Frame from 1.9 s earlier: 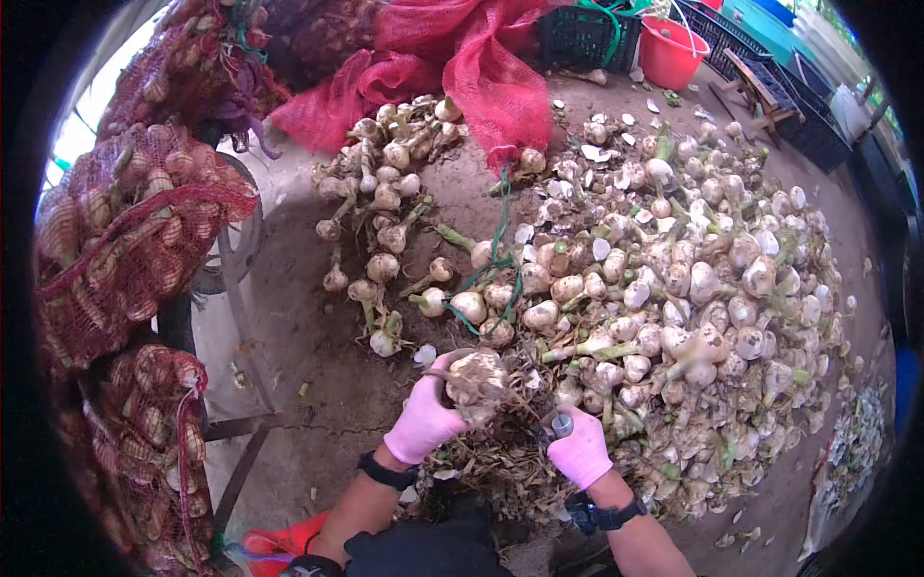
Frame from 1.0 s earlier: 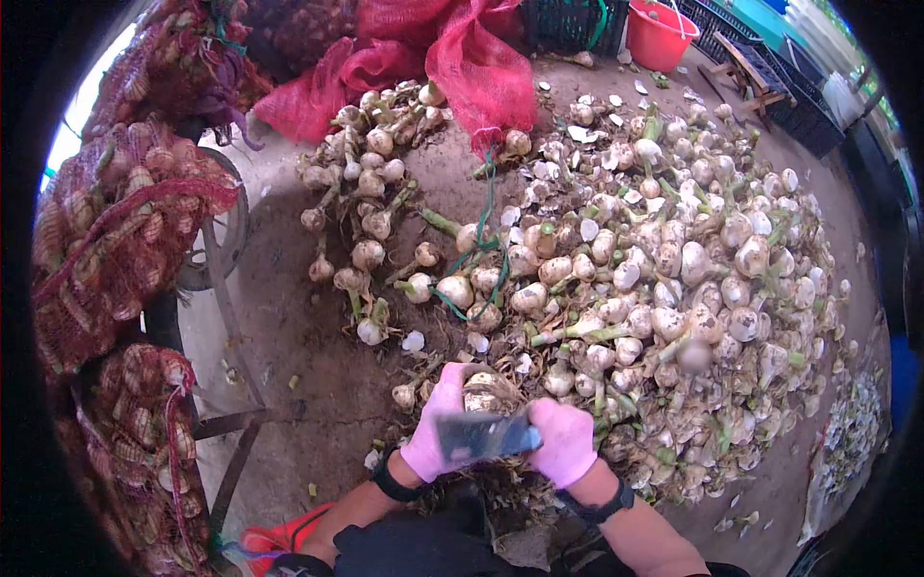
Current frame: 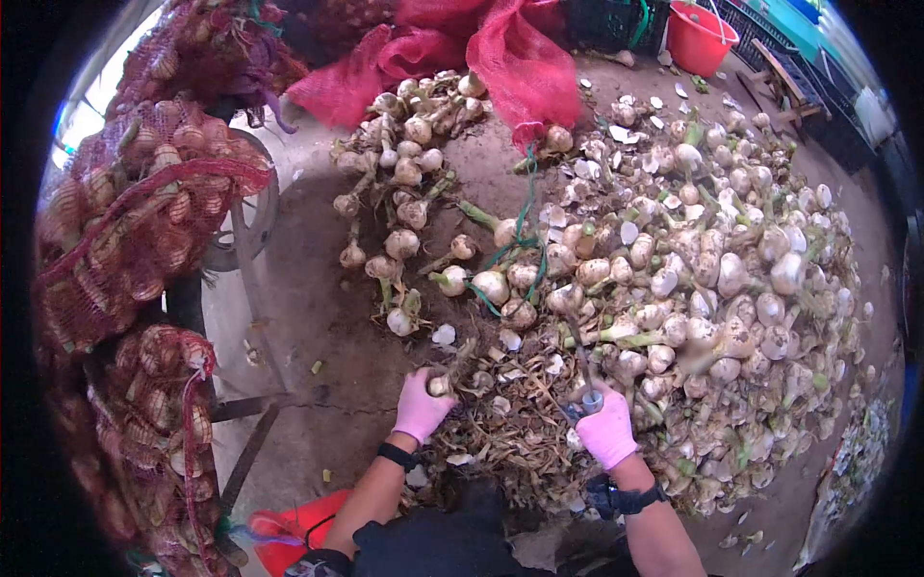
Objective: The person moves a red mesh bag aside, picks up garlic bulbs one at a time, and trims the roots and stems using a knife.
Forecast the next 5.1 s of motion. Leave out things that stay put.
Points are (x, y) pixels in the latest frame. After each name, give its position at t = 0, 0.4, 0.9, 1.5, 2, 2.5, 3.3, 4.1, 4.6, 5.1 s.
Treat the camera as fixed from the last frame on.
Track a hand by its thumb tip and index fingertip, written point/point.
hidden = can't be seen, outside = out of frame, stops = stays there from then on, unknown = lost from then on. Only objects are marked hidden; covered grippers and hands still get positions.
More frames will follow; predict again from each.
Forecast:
cleaver knife: (583, 368) (530, 395) (552, 377) (507, 404) (575, 375) (695, 346) (801, 377) (785, 365) (821, 399) (803, 379)
garlic bulb: (439, 384) (455, 379) (488, 368) (527, 379) (549, 420) hidden hidden hidden hidden hidden
garlic bulb: hidden hidden hidden hidden hidden hidden (806, 288) (748, 307) (780, 250) hidden
left hand: (449, 400)/(434, 375) (507, 405)/(506, 381) (499, 388)/(491, 347) (544, 407)/(532, 346) (555, 440)/(548, 398) (653, 353)/(663, 289) (796, 313)/(815, 262) (742, 331)/(760, 270) (763, 257)/(789, 233) (756, 255)/(765, 213)
right hand: (570, 413)/(573, 402) (559, 425)/(557, 408) (565, 423)/(564, 411) (564, 436)/(560, 415) (592, 412)/(596, 405) (647, 392)/(658, 376) (741, 389)/(754, 383) (715, 392)/(729, 381) (772, 387)/(774, 392) (739, 386)/(750, 380)

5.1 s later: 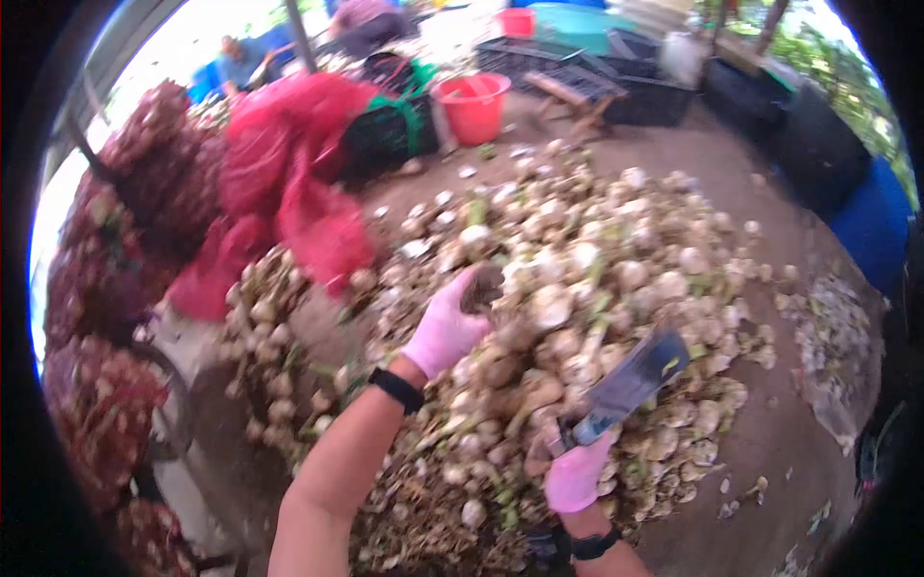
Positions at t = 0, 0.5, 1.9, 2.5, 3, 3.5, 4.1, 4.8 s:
cleaver knife: (632, 384) (454, 411) (440, 417) (429, 435) (387, 482) (438, 494) (425, 463) (384, 521)
garlic bulb: hidden hidden (371, 483) (353, 490) (357, 500) (340, 481) (336, 475) (381, 488)
left hand: (499, 319)/(496, 275) (375, 419)/(353, 397) (333, 497)/(321, 475) (347, 503)/(351, 472) (371, 511)/(351, 482) (368, 494)/(329, 458) (361, 494)/(322, 456) (398, 512)/(371, 474)
right hand: (549, 430)/(562, 418) (433, 472)/(441, 461) (426, 480)/(433, 466) (426, 491)/(427, 484) (412, 503)/(413, 492) (445, 511)/(440, 501) (432, 508)/(429, 497) (421, 528)/(411, 514)

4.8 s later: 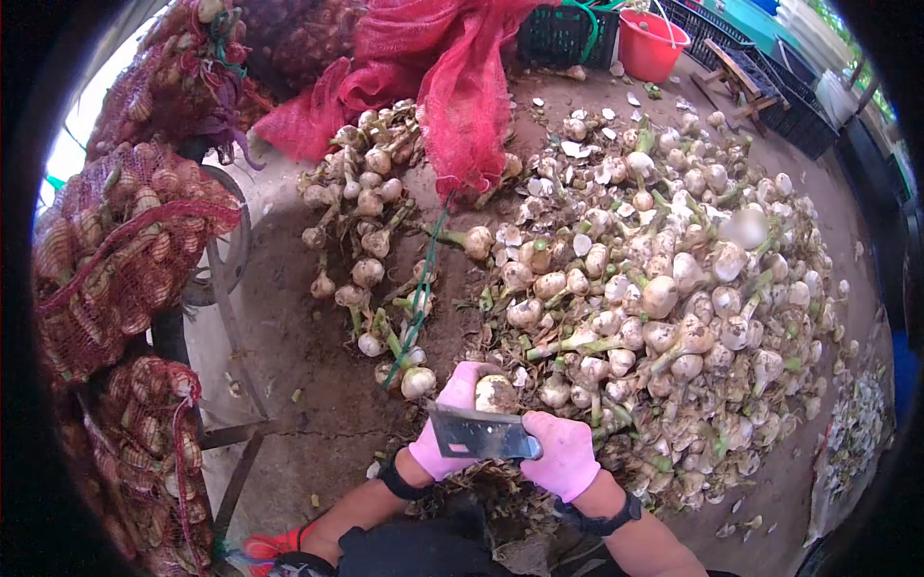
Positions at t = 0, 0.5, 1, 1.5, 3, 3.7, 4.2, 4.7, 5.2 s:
cleaver knife: (484, 434) (549, 369) (716, 356) (645, 339) (509, 384) (575, 315) (543, 370) (703, 337) (770, 367)
garlic bulb: (495, 394) (502, 412) (571, 350) hidden hidden hidden hidden hidden hidden
garlic bulb with green stem: hidden hidden (516, 276) (517, 281) (503, 329) (500, 334) (484, 334) (504, 290) hidden
left hand: (516, 429)/(497, 375) (514, 442)/(502, 384) (519, 307)/(503, 267) (516, 297)/(502, 270) (526, 359)/(502, 304) (529, 365)/(493, 285) (465, 326)/(497, 313) (512, 289)/(505, 272) (585, 334)/(586, 320)
right hand: (524, 452)/(522, 433) (565, 403)/(561, 392) (637, 402)/(653, 385) (593, 399)/(601, 383) (566, 402)/(566, 374) (608, 368)/(605, 347) (585, 402)/(583, 375) (690, 400)/(687, 384) (725, 428)/(732, 420)

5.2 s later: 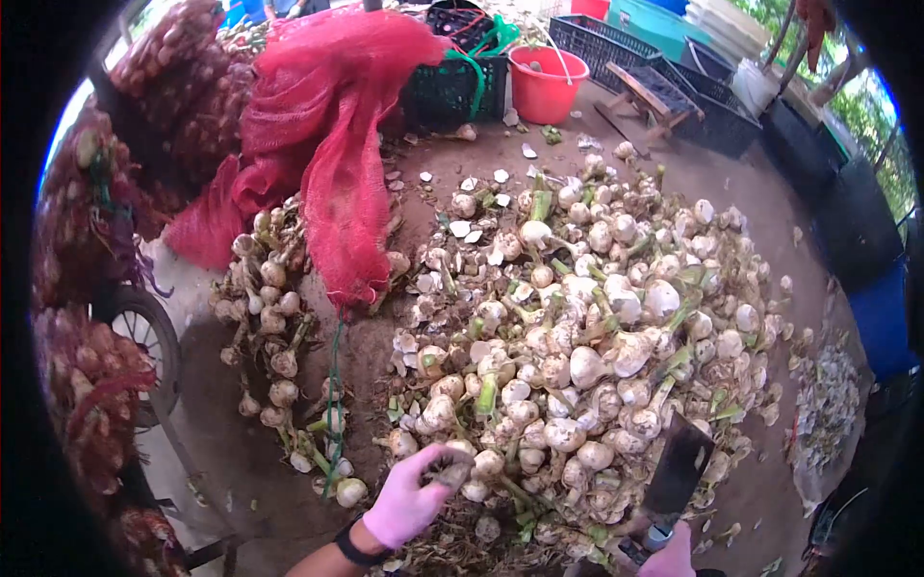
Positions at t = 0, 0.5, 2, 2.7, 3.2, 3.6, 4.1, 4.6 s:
cleaver knife: (676, 473) (698, 489) outside hidden (872, 266) (461, 0) (387, 87) (420, 87)
red mesh bag with green string: (346, 202) (346, 202) (210, 64) hidden hidden outside (302, 44) (343, 119)
left hand: (465, 477)/(466, 460) outside/(585, 553) unknown
right hand: (623, 540)/(633, 529) (636, 562)/(645, 555) unknown

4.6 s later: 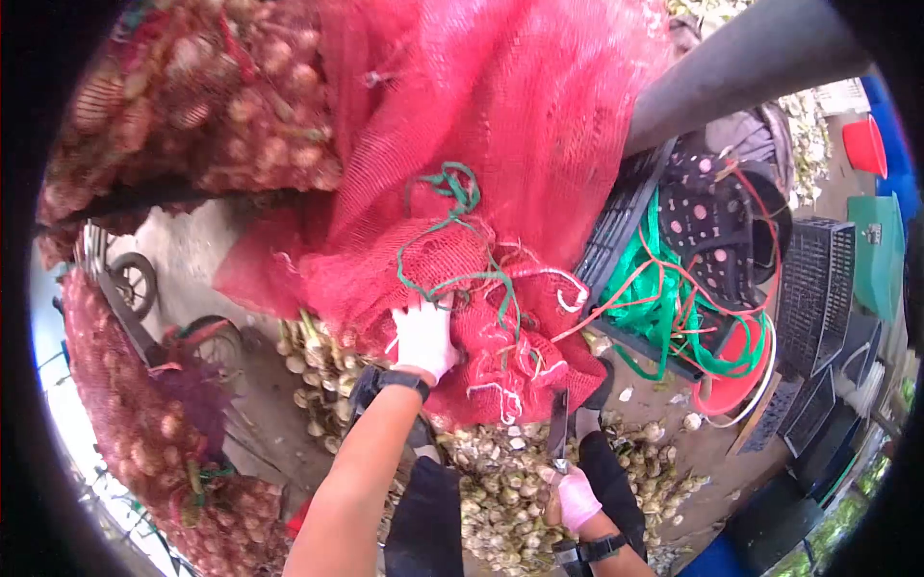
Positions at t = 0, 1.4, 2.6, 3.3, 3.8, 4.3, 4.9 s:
cleaver knife: (559, 430) (639, 347) (568, 390) (512, 381) (549, 301) (574, 413) (742, 319)
red mesh bag with green string: (469, 325) outside (545, 8) stops
red mesh bag: (274, 267) (274, 267) (274, 267) (307, 269) (330, 243) (247, 164) (480, 40)
left hand: (457, 352)/(444, 287) outside (360, 287)/(343, 285) (279, 309)/(262, 310) (296, 270)/(292, 260) (211, 312)/(204, 287) (601, 68)/(601, 43)
right hand: (539, 470)/(542, 470) (647, 414)/(622, 409) (564, 454)/(550, 442) (500, 449)/(501, 427) (556, 398)/(526, 397) (532, 482)/(523, 437) (692, 416)/(666, 383)

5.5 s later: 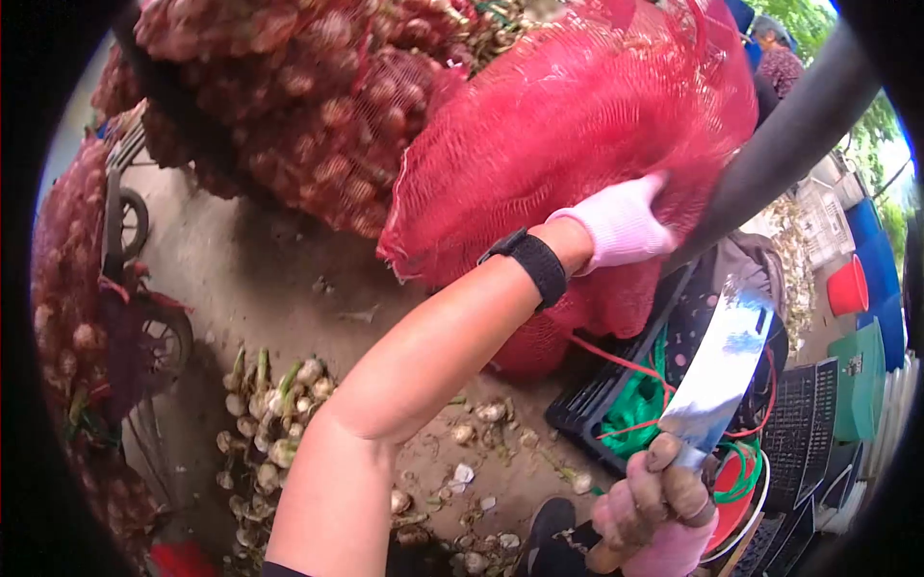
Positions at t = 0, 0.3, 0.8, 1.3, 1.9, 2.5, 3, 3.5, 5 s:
cleaver knife: (718, 368) (642, 397) (712, 407) (778, 372) (769, 387) (743, 383) (726, 459) (786, 414) (434, 441)
red mesh bag: (563, 151) (527, 114) (569, 100) (553, 164) (525, 185) (534, 210) stops
left hand: (672, 246)/(653, 180) (547, 236)/(546, 153) (543, 98)/(521, 45) (693, 177)/(689, 154) (655, 256)/(659, 216) (506, 417)/(516, 387) (416, 466)/(415, 461) (566, 492)/(568, 490) (374, 527)/(378, 516)
right hand: (696, 482)/(658, 448) (620, 525)/(582, 478) (650, 547)/(609, 505) (746, 480)/(713, 454) (730, 514)/(698, 484) (711, 463)/(682, 461) (722, 517)/(666, 501) (692, 521)/(715, 477) (458, 502)/(438, 464)

